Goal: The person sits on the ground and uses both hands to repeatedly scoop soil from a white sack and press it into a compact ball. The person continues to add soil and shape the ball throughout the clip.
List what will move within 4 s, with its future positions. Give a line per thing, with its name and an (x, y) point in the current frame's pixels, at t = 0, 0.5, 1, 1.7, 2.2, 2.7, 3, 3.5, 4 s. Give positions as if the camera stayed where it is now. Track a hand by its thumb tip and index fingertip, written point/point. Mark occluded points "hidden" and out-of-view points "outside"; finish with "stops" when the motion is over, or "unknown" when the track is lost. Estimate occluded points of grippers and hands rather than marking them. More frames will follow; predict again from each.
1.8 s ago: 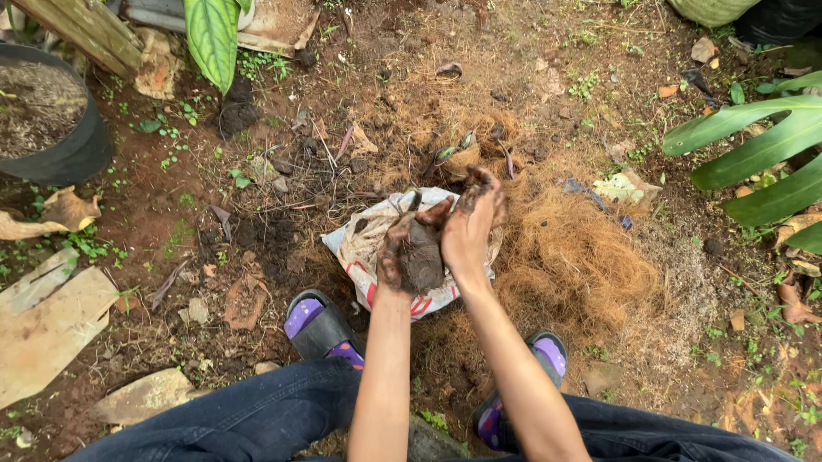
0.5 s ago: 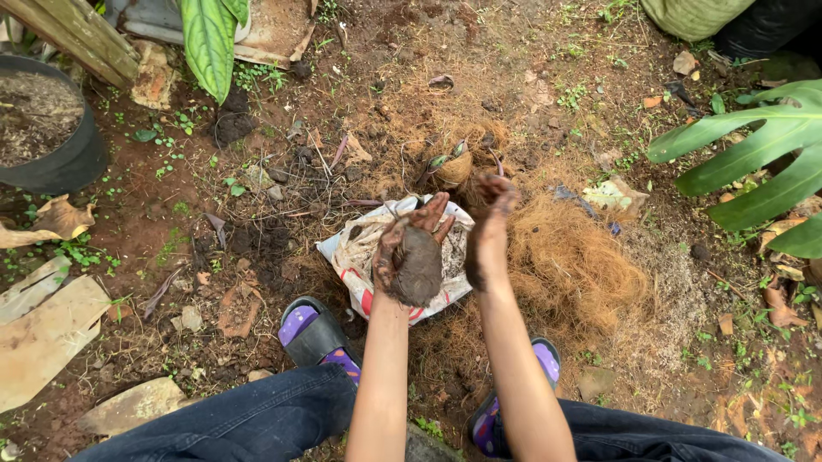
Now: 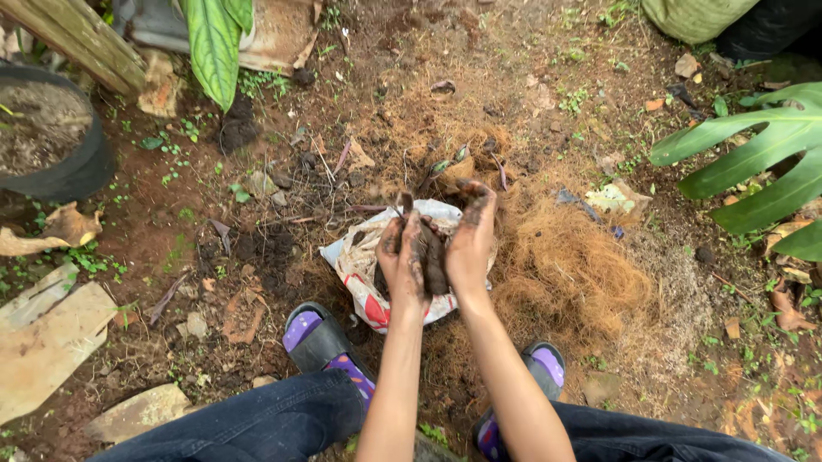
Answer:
soil ball with plant stem: (432, 261) (441, 243) (421, 248) (441, 240) (423, 244) (420, 238) (431, 245) (430, 254) (436, 242)
left hand: (415, 221)/(418, 215) (413, 217)/(420, 200) (401, 231)/(403, 208) (429, 227)/(422, 206) (388, 224)/(412, 214) (395, 221)/(409, 207) (407, 216)/(422, 207) (403, 217)/(437, 207) (396, 225)/(416, 199)
right hand: (477, 206)/(466, 184) (502, 194)/(461, 183) (491, 224)/(486, 191) (444, 226)/(465, 190) (460, 228)/(474, 173) (438, 241)/(430, 188) (470, 212)/(458, 178) (492, 221)/(459, 171) (484, 243)/(472, 184)

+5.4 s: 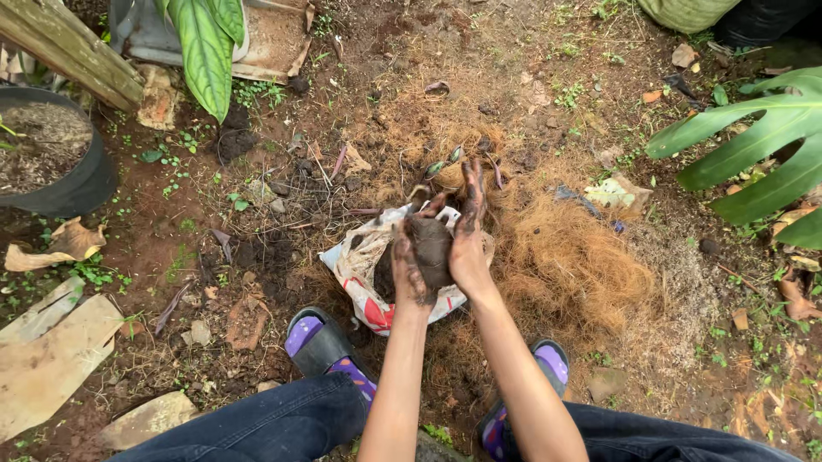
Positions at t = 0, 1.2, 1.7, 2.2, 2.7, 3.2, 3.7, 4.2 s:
soil ball with plant stem: (430, 252) (425, 257) (423, 244) (427, 244) (428, 241) (416, 251) (408, 254) (422, 260)
left hand: (398, 225)/(421, 207) (411, 232)/(422, 216) (400, 222)/(411, 203) (392, 226)/(384, 210) (413, 230)/(427, 202) (382, 212)/(413, 197) (374, 221)/(415, 206) (390, 225)/(399, 208)
right hand: (473, 214)/(472, 171) (520, 228)/(481, 176) (505, 209)/(486, 175) (426, 226)/(428, 219) (423, 248)/(434, 216) (485, 217)/(428, 202) (466, 229)/(452, 179) (490, 235)/(476, 186)

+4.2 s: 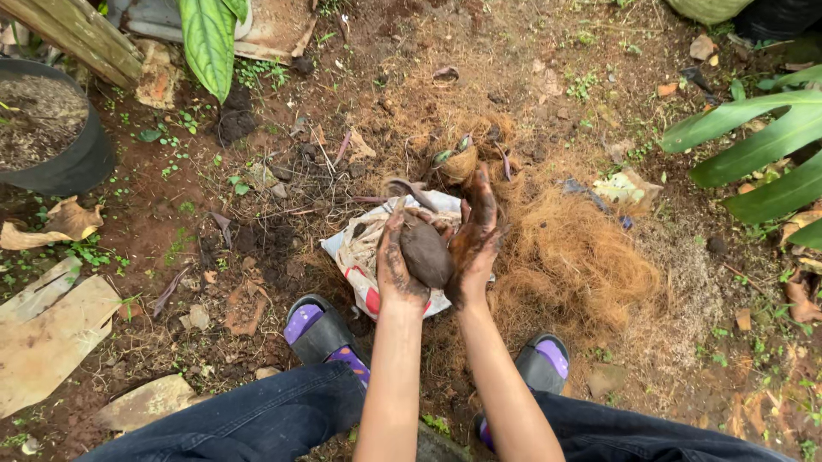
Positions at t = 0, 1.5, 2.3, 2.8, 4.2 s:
soil ball with plant stem: (425, 253) (436, 252) (435, 245) (414, 249) (391, 242)
left hand: (394, 217)/(403, 200) (398, 219)/(401, 207) (406, 214)/(415, 194) (374, 220)/(431, 199) (370, 217)/(373, 198)
right hand: (496, 230)/(483, 179) (493, 241)/(475, 177) (487, 238)/(482, 175) (573, 239)/(549, 172) (459, 210)/(456, 186)

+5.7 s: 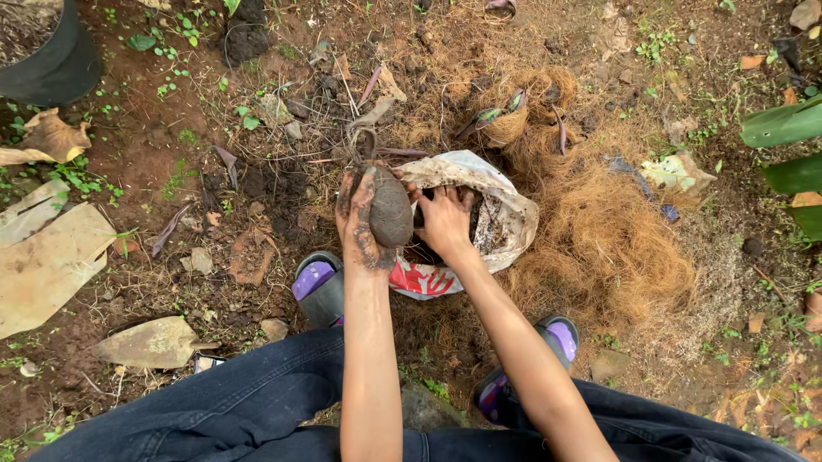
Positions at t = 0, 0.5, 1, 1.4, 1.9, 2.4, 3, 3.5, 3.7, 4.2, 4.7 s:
soil ball with plant stem: (389, 208) (398, 213) (398, 216) (389, 211) (397, 214) (399, 215) (414, 216) (409, 216) (400, 214) (418, 212) (417, 208)
handful of dark soil: hidden hidden hidden hidden hidden (441, 206) (450, 202) (463, 195) (480, 194) (536, 188) (529, 200)
left hand: (368, 175)/(370, 162) (377, 178)/(382, 166) (378, 178)/(382, 165) (364, 176)/(374, 163) (377, 178)/(385, 165) (376, 178)/(385, 168) (401, 184)/(404, 173) (395, 182)/(398, 171) (385, 182)/(389, 169) (399, 180)/(401, 172) (394, 180)/(398, 170)
right hand: (421, 232)/(419, 194) (432, 251)/(424, 214) (431, 239)/(428, 201) (418, 266)/(422, 222) (432, 241)/(428, 218) (435, 227)/(457, 189) (444, 218)/(465, 181) (457, 213)/(474, 180) (474, 205)/(498, 171) (519, 203)/(523, 168) (517, 208)/(521, 176)

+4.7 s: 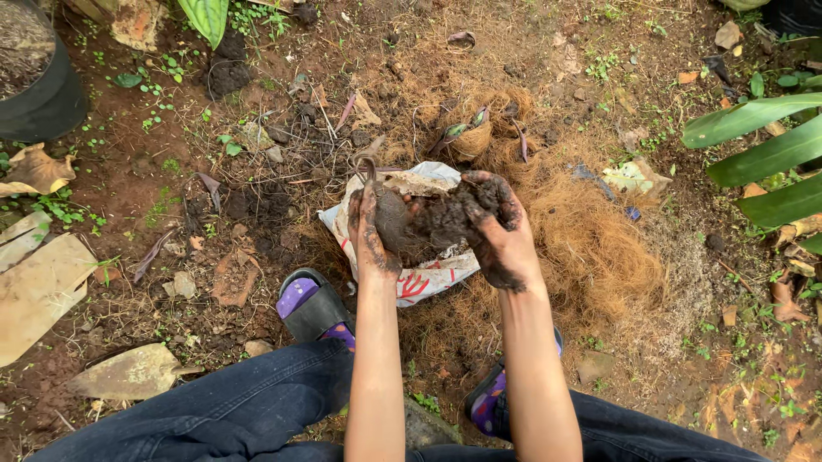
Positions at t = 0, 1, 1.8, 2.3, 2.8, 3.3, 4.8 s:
soil ball with plant stem: (392, 221) (375, 227) (415, 230) (409, 234) (401, 235) (413, 242) (402, 237)
handful of dark soil: (488, 203) (442, 223) (443, 215) hidden hidden hidden hidden
left hand: (369, 196)/(373, 188) (378, 199)/(368, 183) (400, 198)/(403, 189) (392, 212)/(395, 197) (384, 200)/(405, 181) (403, 200)/(426, 183) (365, 185)/(393, 162)
right hand: (478, 210)/(480, 183) (437, 232)/(446, 209) (438, 215)/(434, 197) (434, 241)/(444, 175) (534, 221)/(497, 160) (527, 207)/(477, 163) (449, 252)/(461, 175)

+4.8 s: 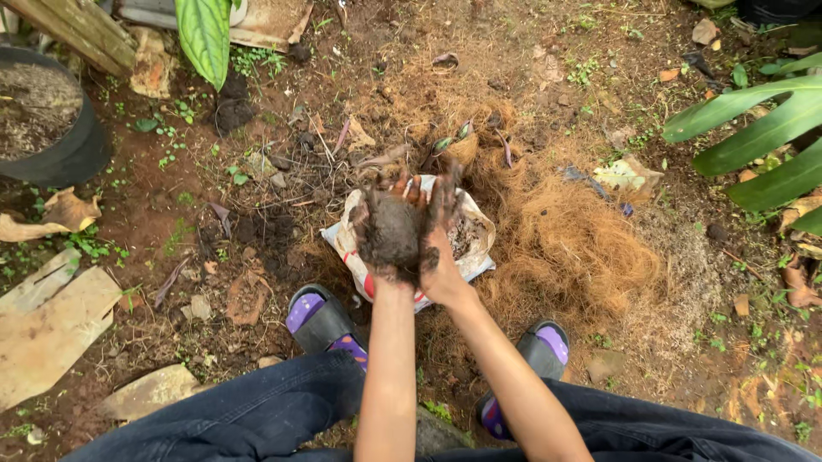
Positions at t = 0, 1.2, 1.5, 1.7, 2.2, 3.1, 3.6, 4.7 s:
soil ball with plant stem: (393, 234) (435, 232) (439, 237) (436, 229) (465, 231) (418, 229) (443, 240) (438, 226)
left hand: (358, 189)/(384, 167) (420, 203)/(417, 180) (420, 212)/(438, 197) (416, 211)/(421, 191) (448, 222)/(451, 189) (383, 207)/(388, 186) (437, 218)/(434, 201) (395, 209)/(402, 182)
right hand: (432, 243)/(442, 174) (485, 245)/(449, 180) (500, 220)/(456, 163) (486, 206)/(483, 180) (598, 212)/(533, 139) (450, 233)/(434, 205) (466, 232)/(457, 176) (509, 228)/(507, 153)

